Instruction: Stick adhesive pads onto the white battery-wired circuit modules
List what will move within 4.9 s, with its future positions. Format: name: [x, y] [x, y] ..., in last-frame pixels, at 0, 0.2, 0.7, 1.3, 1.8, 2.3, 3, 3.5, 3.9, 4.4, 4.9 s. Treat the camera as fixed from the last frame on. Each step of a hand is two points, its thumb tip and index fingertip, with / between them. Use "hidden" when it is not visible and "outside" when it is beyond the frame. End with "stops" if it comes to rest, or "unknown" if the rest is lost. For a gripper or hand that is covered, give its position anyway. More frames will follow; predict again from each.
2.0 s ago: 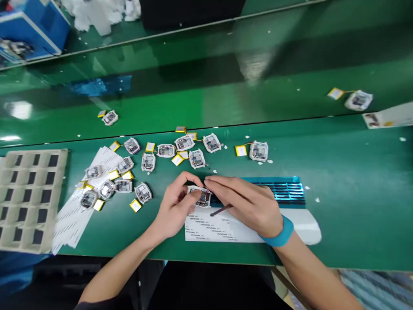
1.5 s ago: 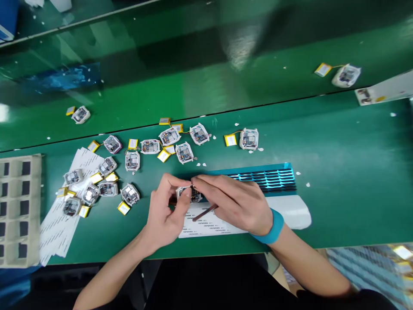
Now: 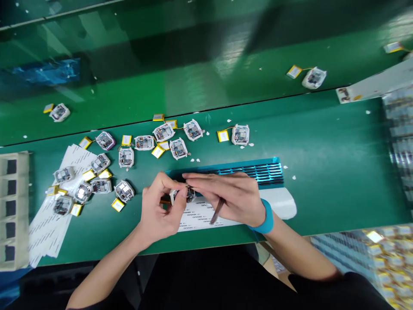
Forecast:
metal tweezers: [217, 210] [201, 177] [308, 212] [260, 221] [262, 211] [233, 205] [215, 186] [200, 180] [195, 189] [193, 186] [192, 190]
white circuit module with battery: [183, 195] [182, 199] [207, 238] [202, 218] [201, 220] [193, 220] [165, 202] [172, 194] stops
left hand: [184, 189]/[181, 194] [187, 194]/[187, 195] [210, 237]/[215, 238] [197, 218]/[209, 212] [203, 225]/[211, 211] [199, 231]/[202, 209] [164, 205]/[171, 196] [167, 197]/[176, 193] stops
right hand: [201, 187]/[183, 187] [185, 191]/[184, 189] [298, 199]/[253, 214] [244, 215]/[232, 220] [250, 206]/[232, 216] [218, 201]/[211, 213] [199, 186]/[185, 184] [189, 180]/[176, 179] [186, 187]/[172, 187] [186, 185]/[174, 182] [186, 190]/[171, 191]

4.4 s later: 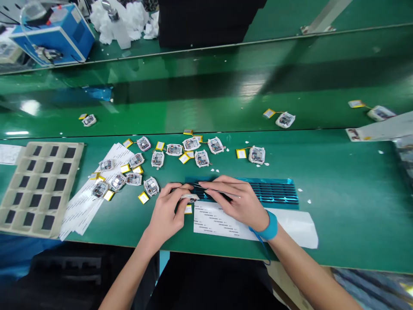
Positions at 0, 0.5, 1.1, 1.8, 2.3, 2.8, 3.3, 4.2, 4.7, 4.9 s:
metal tweezers: [213, 191] [212, 195] [286, 198] [245, 191] [260, 221] [278, 258] [302, 304] [288, 289] [284, 271] [288, 270]
white circuit module with battery: [190, 196] [189, 197] [177, 158] [180, 157] [184, 169] [188, 185] [223, 199] [228, 200] [224, 200] [225, 203]
left hand: [186, 195]/[194, 196] [186, 196]/[194, 196] [178, 167]/[184, 159] [185, 157]/[183, 159] unknown
right hand: [207, 190]/[197, 185] [206, 195]/[192, 193] [249, 178]/[255, 172] [229, 184]/[222, 173] unknown

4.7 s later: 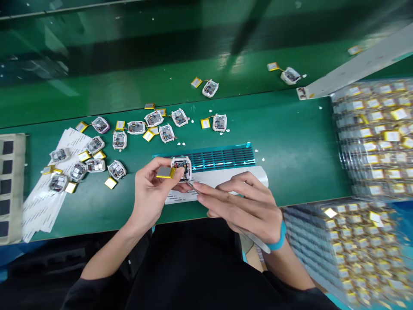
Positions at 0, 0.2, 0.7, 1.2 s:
metal tweezers: [229, 217] [230, 216] [232, 211] [230, 209]
left hand: [190, 168]/[179, 168] [190, 170]/[174, 175] [186, 172]/[173, 177] [187, 176]/[176, 181]

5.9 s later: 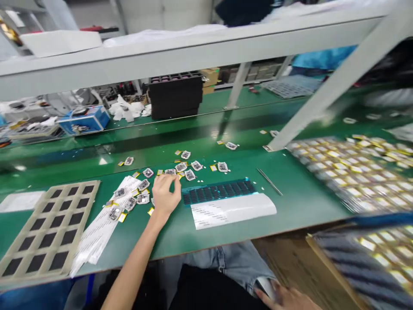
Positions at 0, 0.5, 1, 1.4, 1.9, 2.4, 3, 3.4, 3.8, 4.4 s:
metal tweezers: [270, 182] [270, 182] [270, 182] [268, 178] [270, 169] [229, 170] [218, 188] [219, 180] [220, 183] [217, 189]
white circuit module with battery: [186, 155] [186, 155] [186, 155] [179, 155] [176, 149] [192, 171] [202, 179] [202, 181] [203, 183] [202, 186]
left hand: [178, 178]/[181, 181] outside [229, 191]/[227, 199] [181, 154]/[177, 153] [177, 147]/[175, 142] [195, 171]/[191, 168] [202, 183]/[207, 178] [203, 183]/[206, 182] [205, 185]/[209, 186] [204, 188]/[206, 187]
right hand: [258, 290]/[252, 283] outside [299, 208]/[296, 213] [267, 180]/[268, 183] [255, 167]/[260, 173] [217, 169]/[217, 170] [211, 183]/[205, 184] [211, 183]/[208, 183] [210, 181]/[206, 181] [214, 182]/[204, 181]

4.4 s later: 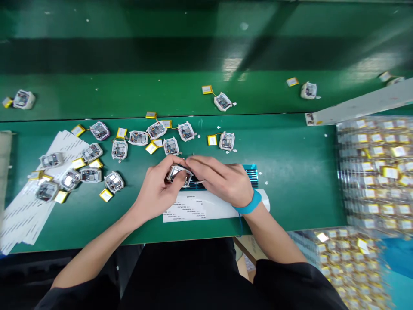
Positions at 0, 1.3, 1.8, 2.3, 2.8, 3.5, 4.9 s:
metal tweezers: [201, 182] [266, 177] [238, 210] [241, 215] [240, 204] [214, 194] [211, 200]
white circuit module with battery: [179, 176] [186, 184] [191, 210] [192, 211] [189, 210] [177, 208] [119, 178]
left hand: [183, 171]/[188, 170] [188, 181]/[188, 180] [187, 211]/[197, 207] [186, 209]/[196, 203] [187, 210]/[194, 197] [181, 214]/[189, 192] [131, 179]/[133, 175]
right hand: [201, 165]/[187, 160] [249, 161]/[216, 178] [226, 205]/[220, 208] [230, 209]/[220, 216] [233, 197]/[218, 202] [204, 189]/[193, 198] [196, 183]/[179, 185]

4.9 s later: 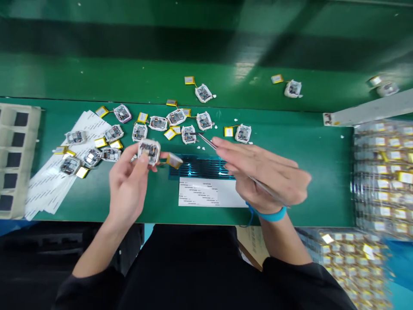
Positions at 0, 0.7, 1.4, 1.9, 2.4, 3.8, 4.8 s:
metal tweezers: [244, 171] [233, 181] [210, 194] [207, 190] [213, 187] [220, 161] [212, 173]
white circuit module with battery: [149, 152] [175, 153] [172, 153] [173, 153] [172, 151] [133, 87] [133, 87]
white circuit module with battery: [204, 93] [204, 93] [204, 93] [204, 93] [204, 93] [200, 155] [193, 163]
left hand: [153, 159]/[156, 155] [175, 158]/[174, 160] [176, 158]/[166, 164] [179, 156]/[172, 149] [181, 161]/[173, 150] [203, 160]/[205, 146] [202, 162]/[204, 162]
right hand: [219, 165]/[216, 155] [212, 175]/[200, 172] [195, 185]/[188, 185] [196, 183]/[188, 179] [201, 178]/[190, 175] [204, 159]/[205, 148] [211, 159]/[196, 159]

